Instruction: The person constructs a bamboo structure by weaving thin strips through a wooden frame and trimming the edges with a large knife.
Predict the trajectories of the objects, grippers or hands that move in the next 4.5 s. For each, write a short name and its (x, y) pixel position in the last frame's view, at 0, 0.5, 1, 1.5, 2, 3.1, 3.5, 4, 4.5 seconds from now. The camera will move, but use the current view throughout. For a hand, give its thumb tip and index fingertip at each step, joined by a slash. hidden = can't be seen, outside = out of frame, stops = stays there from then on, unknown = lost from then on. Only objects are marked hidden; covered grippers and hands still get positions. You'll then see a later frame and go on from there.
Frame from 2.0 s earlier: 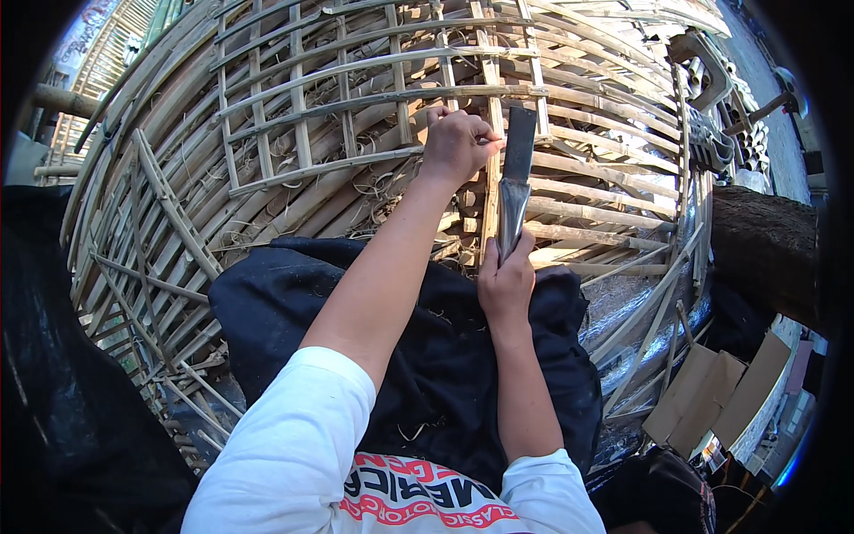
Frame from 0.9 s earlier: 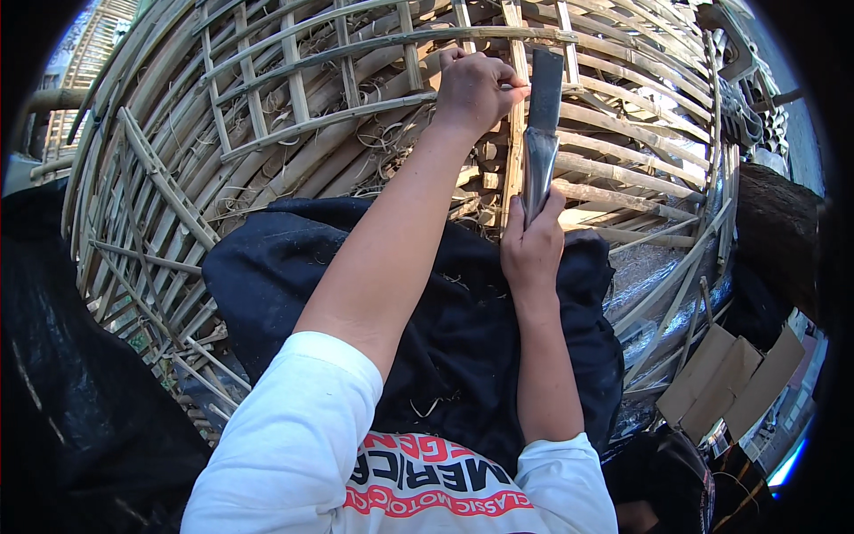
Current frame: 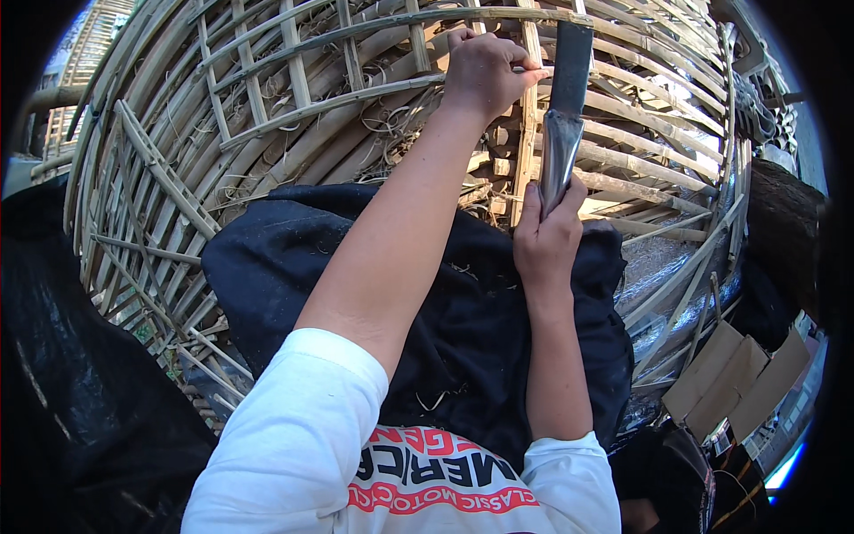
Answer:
large knife with metal handle: (563, 117) (574, 127) (554, 131) (548, 133) (563, 133) (556, 122) (574, 114) (553, 120) (555, 121)
left hand: (539, 74)/(527, 70) (543, 73)/(528, 66) (544, 72)/(531, 66) (536, 68)/(525, 66) (527, 66)/(526, 63) (513, 72)/(511, 69) (504, 77)/(516, 68) stops

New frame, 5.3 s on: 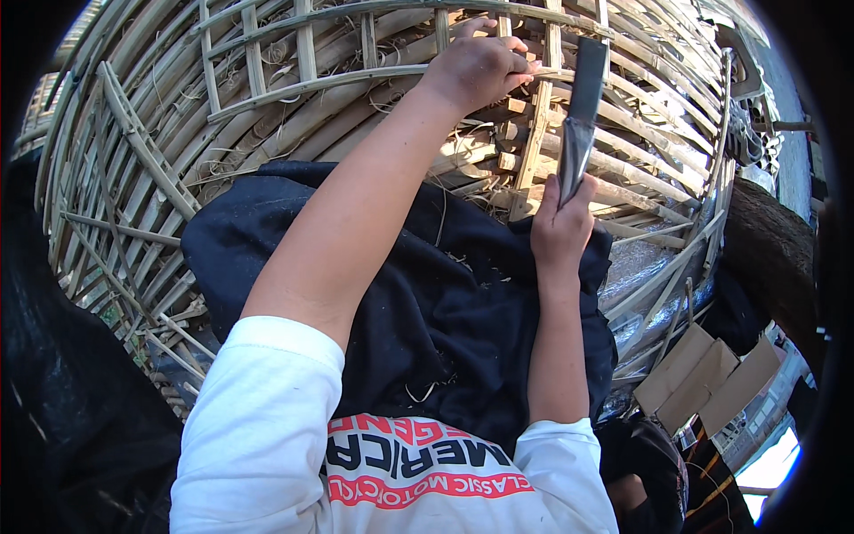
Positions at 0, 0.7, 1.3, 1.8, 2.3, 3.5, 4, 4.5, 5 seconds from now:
large knife with metal handle: (579, 123) (557, 123) (588, 132) (592, 118) (573, 162) (545, 129) (542, 127) (542, 127) (546, 134)
left hand: (525, 77)/(528, 69) (520, 73)/(524, 69) (519, 74)/(512, 73) (519, 71)/(511, 74) (515, 75)/(507, 78) (503, 63)/(513, 65) (501, 63)/(510, 65) (499, 61)/(509, 64) (516, 71)/(515, 67)
right hand: (551, 180)/(572, 177) (544, 177)/(568, 175) (551, 179)/(576, 175) (564, 180)/(588, 172) (565, 219)/(574, 208) (535, 174)/(548, 167) (529, 174)/(550, 165) (529, 172)/(537, 169) (536, 184)/(544, 187)

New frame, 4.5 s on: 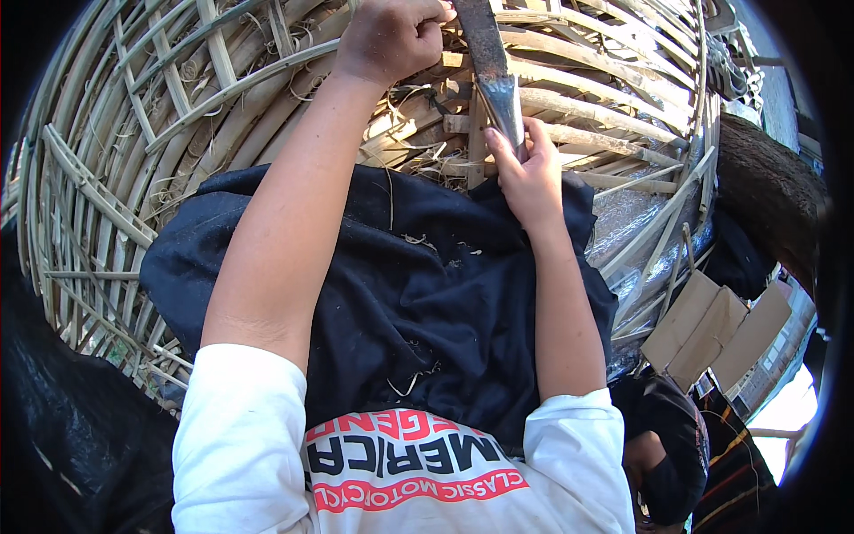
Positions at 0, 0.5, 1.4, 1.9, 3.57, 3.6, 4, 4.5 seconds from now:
large knife with metal handle: (496, 79) (502, 86) (599, 6) (589, 1) stops
left hand: (429, 13)/(441, 14) (449, 20)/(448, 15) (477, 22)/(456, 10) (482, 22)/(477, 12) (481, 32)/outside (483, 32)/outside (486, 29)/outside (484, 25)/outside
right hand: (489, 130)/(500, 126) (498, 143)/(510, 145) (532, 20)/(549, 29) (522, 21)/(543, 25) stops

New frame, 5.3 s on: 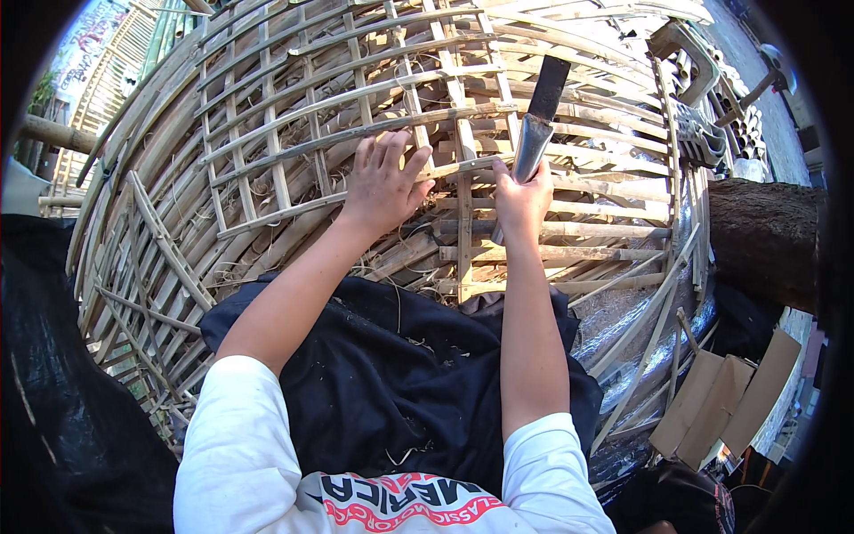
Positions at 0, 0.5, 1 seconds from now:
large knife with metal handle: (536, 127) (546, 142) (514, 212)
bamboo lattice panel: (354, 96) (342, 96) (332, 99)
left hand: (431, 186)/(423, 151) (427, 185)/(411, 175) (426, 188)/(416, 176)
right hand: (497, 163)/(515, 166) (507, 180)/(530, 186) (492, 251)/(516, 236)

